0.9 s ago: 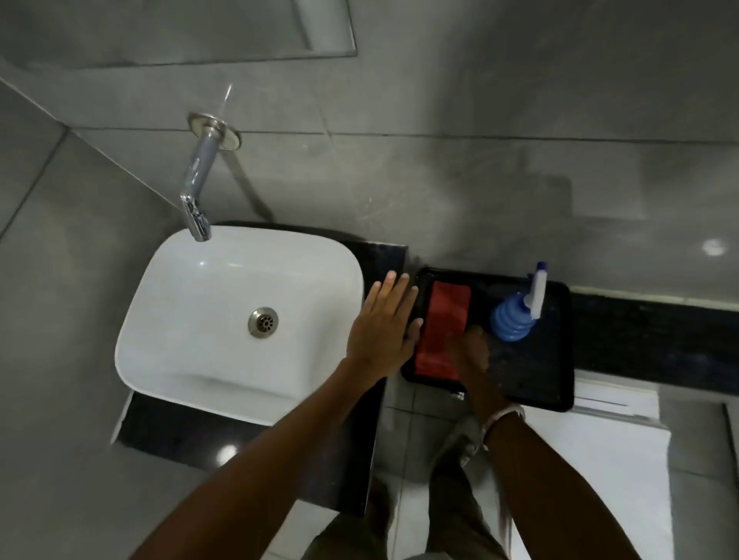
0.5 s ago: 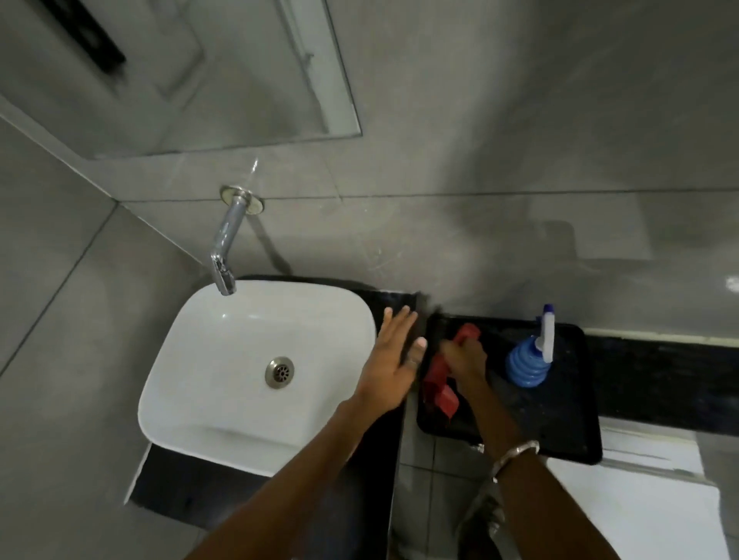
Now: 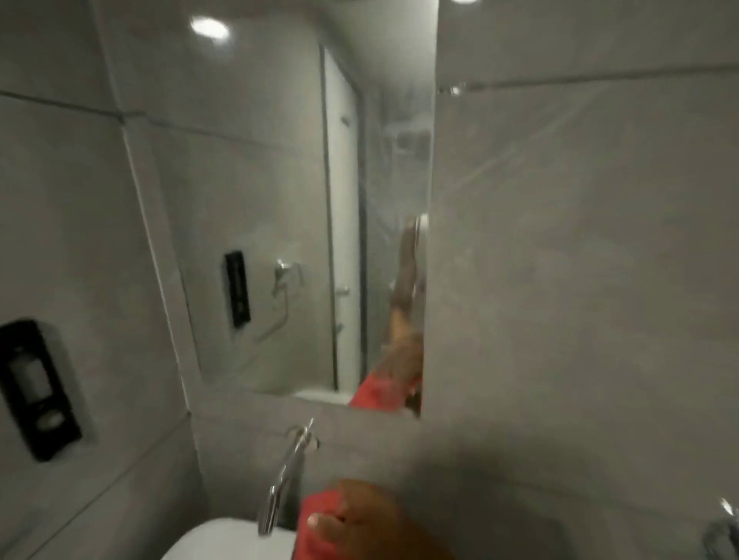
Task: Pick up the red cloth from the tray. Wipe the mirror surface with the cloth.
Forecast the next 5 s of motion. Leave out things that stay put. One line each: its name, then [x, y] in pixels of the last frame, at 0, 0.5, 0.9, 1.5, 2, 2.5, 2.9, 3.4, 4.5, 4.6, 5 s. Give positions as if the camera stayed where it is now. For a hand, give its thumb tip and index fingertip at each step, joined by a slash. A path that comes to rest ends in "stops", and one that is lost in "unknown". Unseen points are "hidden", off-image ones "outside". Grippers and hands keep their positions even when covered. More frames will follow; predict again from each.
red cloth: [365, 464] [253, 197] [274, 95] [374, 146] [354, 51] [364, 72] [366, 214] [373, 371] [375, 64] [357, 63] [199, 84]

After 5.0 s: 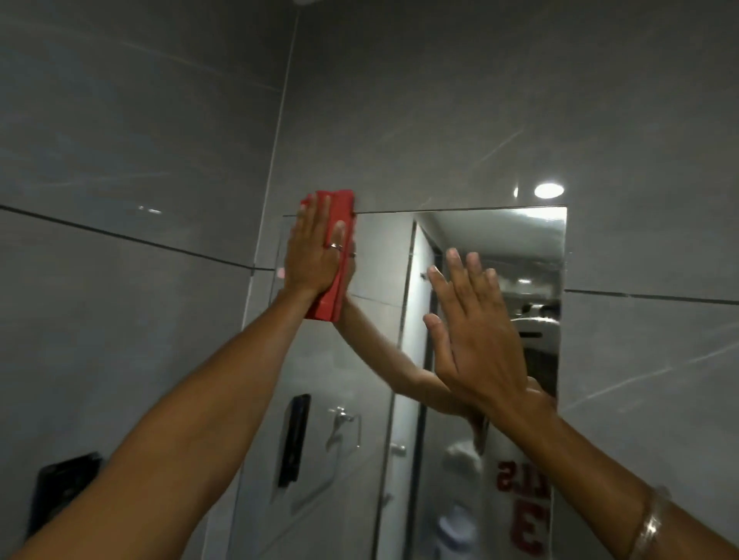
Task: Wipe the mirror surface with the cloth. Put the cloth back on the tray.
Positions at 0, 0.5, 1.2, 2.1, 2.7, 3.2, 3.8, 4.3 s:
red cloth: [326, 254] [291, 341] outside outside [429, 258] [505, 461] outside outside
left hand: [339, 224]/[322, 197] [289, 307]/[263, 292] [305, 556]/[293, 499] outside [459, 222]/[420, 192] [550, 502]/[586, 461] outside outside
right hand: [430, 312]/[440, 264] [406, 367]/[417, 314] [400, 532]/[404, 465] outside/[634, 512] [645, 445]/[651, 379] [667, 527]/[659, 451] outside unknown

